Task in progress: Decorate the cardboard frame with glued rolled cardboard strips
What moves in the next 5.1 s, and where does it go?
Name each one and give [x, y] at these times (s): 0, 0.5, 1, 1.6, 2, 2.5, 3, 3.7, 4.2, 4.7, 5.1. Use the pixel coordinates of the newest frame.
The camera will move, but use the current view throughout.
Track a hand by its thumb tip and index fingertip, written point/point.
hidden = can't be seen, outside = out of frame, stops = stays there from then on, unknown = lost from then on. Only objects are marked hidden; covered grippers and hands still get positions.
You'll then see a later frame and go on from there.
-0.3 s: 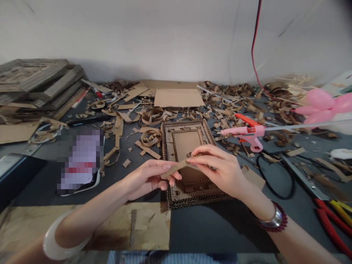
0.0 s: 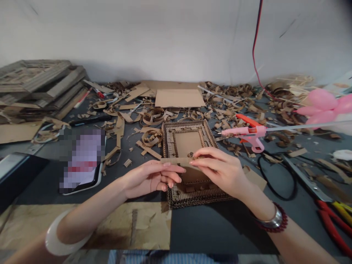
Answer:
narrow corrugated cardboard strip: [177, 161] [179, 170] [176, 158] [176, 159] [176, 159] [176, 159] [176, 159] [188, 169] [180, 164] [171, 162] [170, 159]
left hand: [170, 167]/[184, 170] [174, 174]/[182, 179] [179, 172]/[175, 171] [179, 173]/[176, 172] [180, 173]/[176, 172] [180, 173]/[177, 171] [181, 175]/[178, 173] [181, 185]/[183, 187] [185, 187]/[187, 189] [183, 179]/[182, 180] [182, 176]/[181, 177]
right hand: [200, 162]/[192, 166] [201, 161]/[192, 166] [186, 179]/[181, 177] [185, 179]/[181, 179] [184, 180]/[181, 179] [185, 177]/[181, 180] [188, 174]/[184, 179] [198, 162]/[192, 158] [188, 183]/[177, 178] [191, 181]/[183, 176] [187, 179]/[184, 181]

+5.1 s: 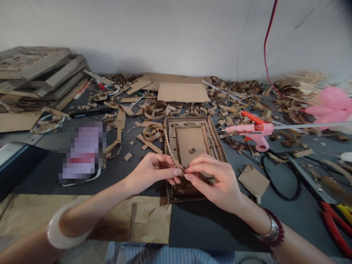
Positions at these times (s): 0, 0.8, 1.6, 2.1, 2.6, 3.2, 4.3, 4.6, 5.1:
narrow corrugated cardboard strip: [171, 154] [176, 159] [176, 152] [185, 153] [190, 156] [192, 157] [191, 155] [190, 154] [187, 154]
left hand: [184, 171]/[182, 172] [185, 172]/[183, 173] [186, 173]/[181, 175] [180, 177]/[181, 182] [179, 176]/[178, 180] [181, 176]/[177, 183] [181, 173]/[180, 178] [181, 173]/[179, 180] [177, 174]/[178, 181]
right hand: [188, 175]/[185, 176] [188, 175]/[184, 178] [187, 179]/[185, 185] [188, 178]/[187, 186] [187, 178]/[189, 190] [185, 179]/[188, 189] [189, 175]/[188, 185] [188, 176]/[188, 185] [185, 179]/[188, 190]

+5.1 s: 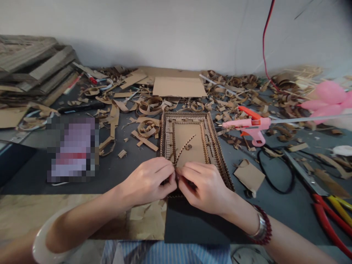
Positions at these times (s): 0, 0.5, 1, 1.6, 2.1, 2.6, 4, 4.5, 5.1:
right hand: [180, 176]/[184, 186] [184, 174]/[186, 186] [184, 172]/[186, 183] [181, 173]/[187, 186] [181, 174]/[183, 182] [184, 170]/[185, 181] [181, 174]/[185, 184] [182, 174]/[185, 183] [185, 170]/[185, 175]

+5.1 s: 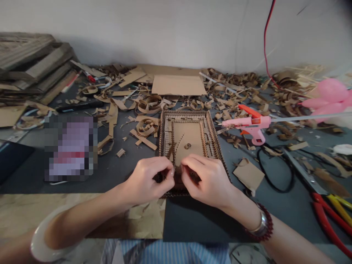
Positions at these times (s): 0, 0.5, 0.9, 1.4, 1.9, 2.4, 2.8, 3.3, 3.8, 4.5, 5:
narrow corrugated cardboard strip: [177, 150] [177, 152] [176, 160] [177, 165] [177, 168] [177, 165] [176, 170] [175, 171] [177, 170] [178, 174] [179, 174]
thin brown paper backing strip: hidden hidden hidden hidden hidden hidden hidden hidden [182, 159] [189, 158] [192, 151]
left hand: [171, 170]/[172, 179] [170, 172]/[171, 181] [170, 175]/[169, 186] [178, 175]/[173, 177] [176, 172]/[174, 182] [177, 169]/[173, 178] [179, 178]/[174, 186] [180, 180]/[173, 191] [179, 180]/[173, 192] [177, 185]/[170, 195] [177, 188]/[171, 199]
right hand: [183, 169]/[183, 174] [182, 172]/[178, 174] [186, 173]/[183, 176] [185, 173]/[183, 176] [186, 169]/[184, 175] [185, 169]/[183, 169] [181, 171]/[178, 172] [185, 170]/[179, 168] [187, 162]/[185, 163] [188, 163]/[186, 155] [186, 160]/[181, 163]

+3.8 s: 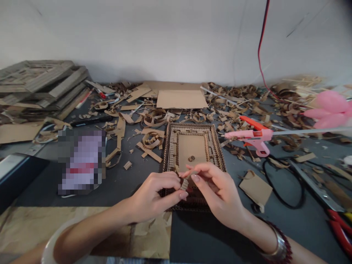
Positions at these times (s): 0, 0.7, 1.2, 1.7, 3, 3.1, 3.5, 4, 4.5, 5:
narrow corrugated cardboard strip: [184, 184] [186, 188] [186, 188] [190, 187] [186, 191] [186, 190] [190, 189] [210, 161] [207, 161] [206, 162]
thin brown paper backing strip: [189, 173] [195, 172] [198, 165] [205, 159] hidden hidden hidden hidden hidden hidden
left hand: [187, 194]/[181, 206] [185, 199]/[177, 209] [185, 202]/[179, 214] [183, 208]/[176, 220] [175, 204]/[168, 215] [174, 204]/[170, 215] [176, 196]/[178, 200] [224, 184]/[214, 160] [200, 164]/[204, 166] [202, 163]/[202, 165]
right hand: [194, 176]/[192, 176] [195, 177]/[192, 168] [193, 174]/[188, 177] [200, 165]/[200, 172] [245, 173]/[237, 157] [206, 185]/[198, 166] [197, 179]/[198, 165] [206, 168]/[213, 158] [205, 166]/[210, 159] [206, 166]/[206, 162]

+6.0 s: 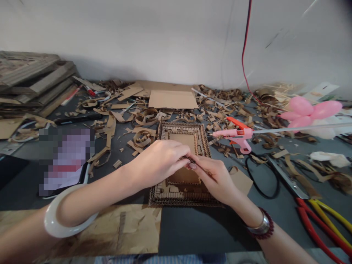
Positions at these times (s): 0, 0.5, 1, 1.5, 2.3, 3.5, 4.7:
narrow corrugated cardboard strip: [190, 160] [193, 165] [195, 164] [194, 159] [194, 180] [192, 177] [191, 177]
left hand: [189, 160]/[189, 160] [193, 165]/[189, 168] [195, 165]/[191, 167] [193, 163]/[192, 164] [191, 182]/[187, 179] [193, 185]/[184, 177] [196, 188]/[180, 174]
right hand: [191, 166]/[179, 155] [192, 170]/[177, 164] [193, 170]/[183, 146] [194, 163]/[195, 160] [192, 186]/[194, 184] [192, 178]/[191, 177] [192, 180]/[192, 178]

